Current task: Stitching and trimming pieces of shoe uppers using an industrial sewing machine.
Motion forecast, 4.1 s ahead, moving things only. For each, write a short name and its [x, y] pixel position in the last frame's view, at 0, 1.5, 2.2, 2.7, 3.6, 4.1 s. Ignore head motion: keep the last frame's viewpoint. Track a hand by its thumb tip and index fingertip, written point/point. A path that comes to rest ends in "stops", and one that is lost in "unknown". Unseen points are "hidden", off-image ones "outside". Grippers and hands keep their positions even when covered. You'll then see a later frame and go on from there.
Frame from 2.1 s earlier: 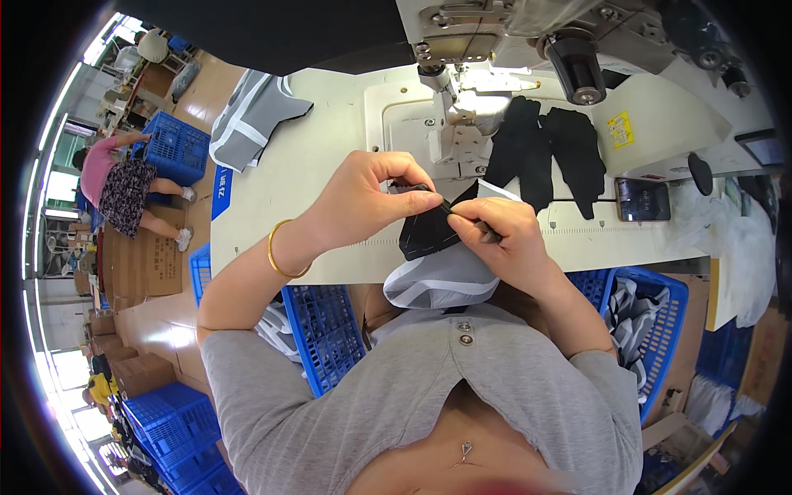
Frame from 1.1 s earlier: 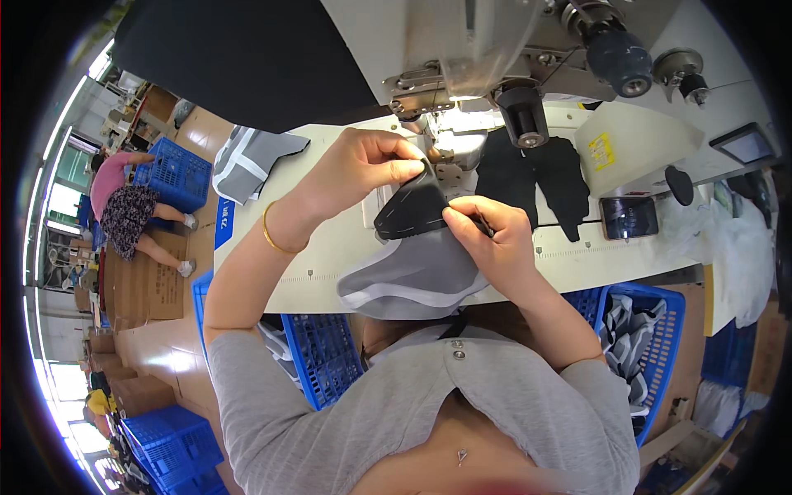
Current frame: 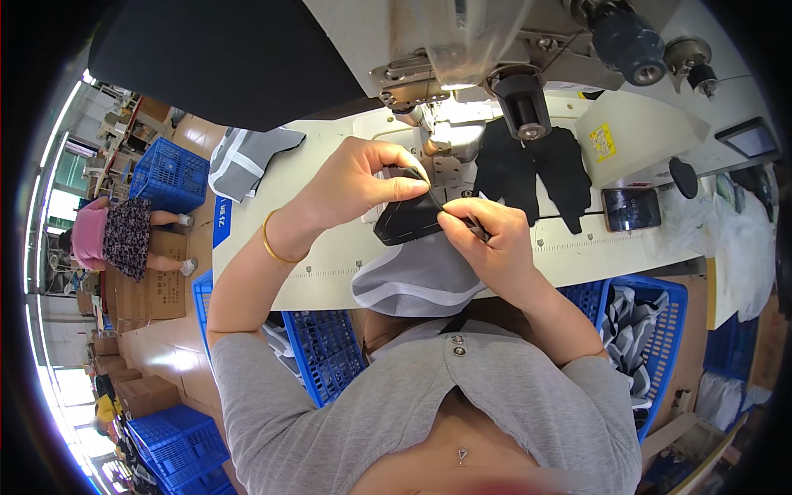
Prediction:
gray shoe upper with white trim and black tabs: [420, 260] [417, 225] [444, 234] [446, 218] [451, 205] [395, 191]
small black thread snips: [476, 228] [485, 178] [482, 189] [479, 167] [496, 166] [489, 184]
left hand: [422, 191]/[419, 188] [411, 125]/[415, 112] [434, 205]/[436, 174] [433, 189]/[432, 160] [434, 183]/[430, 160] [392, 249]/[377, 238]
right hand: [443, 224]/[448, 215] [449, 174]/[448, 176] [446, 182]/[443, 178] [446, 163]/[435, 162] [460, 161]/[452, 158] [460, 178]/[460, 173]

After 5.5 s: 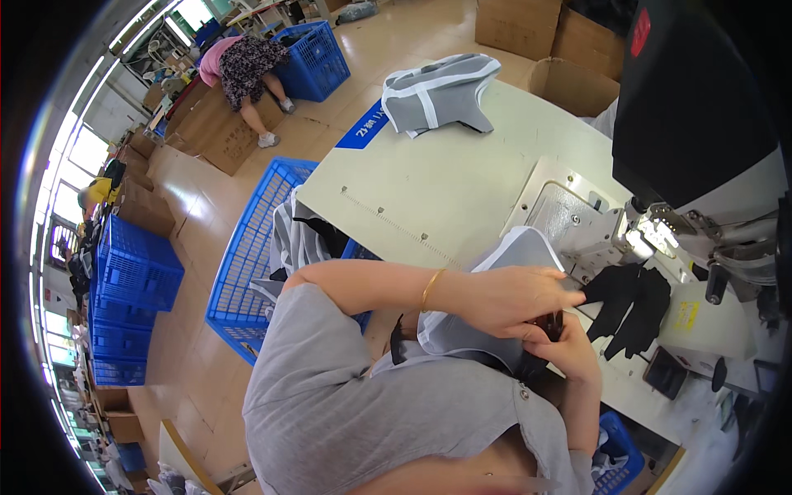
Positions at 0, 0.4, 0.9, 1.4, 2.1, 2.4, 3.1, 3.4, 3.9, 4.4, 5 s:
gray shoe upper with white trim and black tabs: [476, 332] [473, 327] [493, 314] [500, 308] [507, 312] [506, 313] [505, 317] [509, 322] [507, 319] [510, 317] [524, 294]
small black thread snips: [556, 323] [582, 318] [598, 323] [571, 329] [566, 358] [562, 360] [569, 339] [564, 340] [559, 343] [564, 343] [578, 334]
left hand: [541, 342]/[567, 303] [525, 331]/[514, 322] [530, 307]/[520, 310] [535, 294]/[524, 299] [541, 300]/[541, 305] [539, 313]/[538, 308] [541, 320]/[541, 311] [553, 303]/[552, 295] [546, 298]/[527, 308] [538, 299]/[544, 293] [546, 279]/[545, 272]
right hand: [527, 343]/[528, 322] [556, 336]/[556, 320] [573, 313]/[568, 309] [542, 321]/[546, 319] [551, 341]/[551, 325] [552, 341]/[553, 326] [551, 329]/[558, 322] [547, 334]/[553, 324] [549, 343]/[555, 327] [555, 343]/[560, 326] [563, 325]/[568, 315]

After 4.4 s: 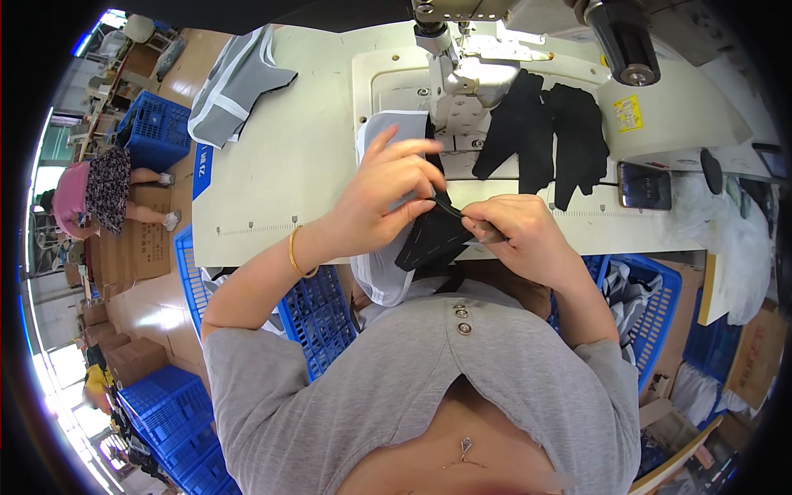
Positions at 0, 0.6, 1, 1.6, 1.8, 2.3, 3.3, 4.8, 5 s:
gray shoe upper with white trim and black tabs: [406, 244] [399, 214] [348, 126] [358, 93] [353, 91] [361, 68] [369, 49] [420, 77] [421, 78]
small black thread snips: [490, 230] [495, 214] [507, 142] [521, 120] [508, 122] [493, 129] [494, 116] [478, 123] [506, 144]
left hand: [425, 204]/[423, 197] [411, 182]/[405, 176] [425, 76]/[440, 76] [430, 59]/[442, 57] [397, 52]/[406, 45] [392, 102]/[399, 83] [437, 112]/[445, 84] [416, 109]/[420, 62] [417, 115]/[406, 53]
right hand: [481, 235]/[470, 216] [470, 215]/[467, 201] [467, 126]/[456, 132] [478, 105]/[467, 118] [470, 106]/[457, 118] [462, 113]/[448, 115] [458, 103]/[437, 105] [448, 111]/[425, 96] [482, 129]/[453, 111]

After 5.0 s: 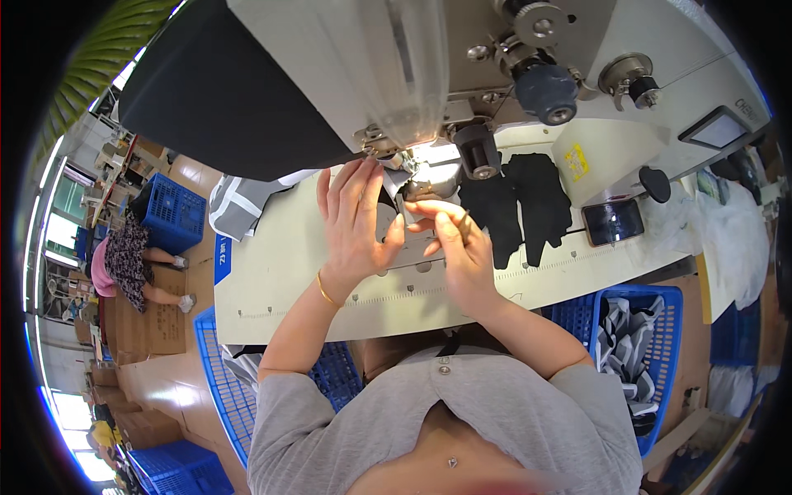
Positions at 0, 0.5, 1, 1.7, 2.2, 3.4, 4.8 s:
gray shoe upper with white trim and black tabs: [391, 183] [398, 172] [342, 181] [350, 239] [348, 239] [401, 317] [406, 322]
small black thread snips: [463, 224] [436, 256] [432, 270] [391, 253] [380, 248] [420, 263] [426, 270]
left hand: [393, 212]/[377, 167] [394, 186]/[386, 162] [358, 221]/[362, 200] [363, 295]/[363, 282] [359, 290]/[358, 277] [390, 253]/[395, 269] [396, 262]/[400, 279]
right hand: [441, 217]/[419, 206] [422, 265]/[416, 260] [431, 272]/[420, 282] [392, 260]/[398, 255] [380, 255]/[386, 252] [421, 274]/[430, 250] [426, 282]/[435, 259]

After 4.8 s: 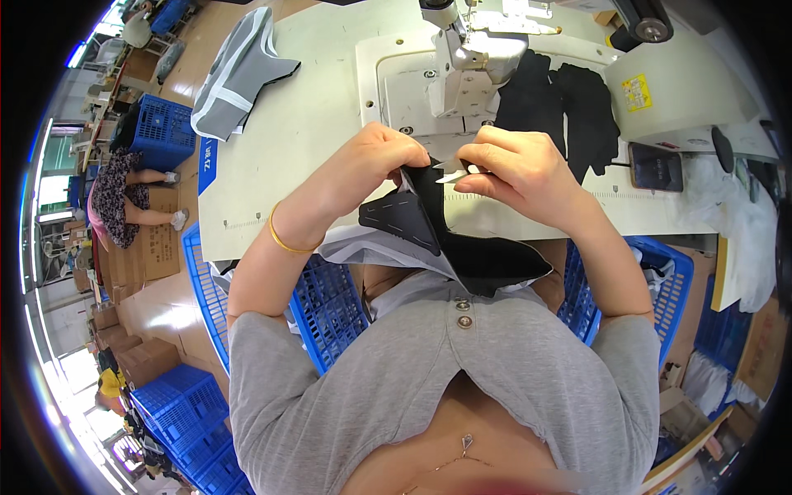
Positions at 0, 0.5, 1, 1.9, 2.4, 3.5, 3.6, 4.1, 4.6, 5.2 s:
gray shoe upper with white trim and black tabs: [428, 235] [429, 239] [434, 240] [451, 221] [443, 213] [430, 228] [430, 227] [424, 209] [421, 177] [437, 206]
small black thread snips: [460, 172] [461, 175] [460, 178] [480, 180] [474, 176] [431, 184] [430, 183] [449, 181] [475, 160] [490, 122]
left hand: [422, 157]/[424, 179] [419, 160]/[428, 189] [428, 166]/[421, 193] [406, 202]/[426, 161] [395, 171]/[398, 159] [390, 175]/[372, 178] [389, 174]/[374, 176] [391, 157]/[375, 142] [400, 159]/[379, 154] [418, 199]/[441, 154]
right hand: [458, 187]/[473, 159] [465, 194]/[480, 166] [461, 201]/[475, 171] [470, 191]/[476, 187] [479, 185]/[469, 175] [426, 204]/[434, 175] [426, 203]/[434, 175] [430, 189]/[436, 175] [451, 164]/[453, 145] [461, 123]/[469, 115]

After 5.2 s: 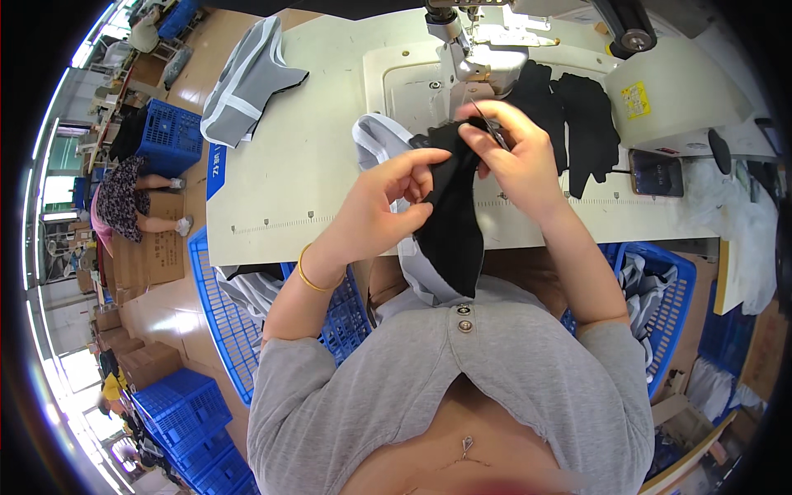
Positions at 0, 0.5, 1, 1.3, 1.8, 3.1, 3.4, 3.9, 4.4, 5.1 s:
gray shoe upper with white trim and black tabs: [443, 213] [436, 206] [442, 211] [442, 213] [238, 238] hidden hidden hidden hidden hidden
small black thread snips: [494, 131] [458, 183] [459, 172] [451, 182] [506, 175] [483, 220] [509, 219] [493, 218] [490, 220] [486, 223]
gray shoe upper with white stripes and black lining: [249, 84] [249, 84] [249, 84] [249, 84] [249, 84] [249, 84] [266, 87] [256, 89] [426, 180] [420, 223]
left hand: [425, 206]/[447, 162] [430, 199]/[438, 137] [434, 204]/[436, 138] [435, 201]/[437, 136] [209, 248]/[208, 240] [246, 77]/[214, 66] [269, 83]/[243, 85] [296, 110]/[283, 104] [437, 211]/[413, 214] [378, 192]/[390, 193]
right hand: [466, 133]/[473, 125] [450, 198]/[466, 179] [449, 192]/[464, 174] [445, 197]/[460, 179] [495, 185]/[492, 177] [463, 216]/[469, 212] [487, 213]/[493, 212] [468, 209]/[475, 213] [442, 176]/[435, 134] [462, 234]/[457, 218]

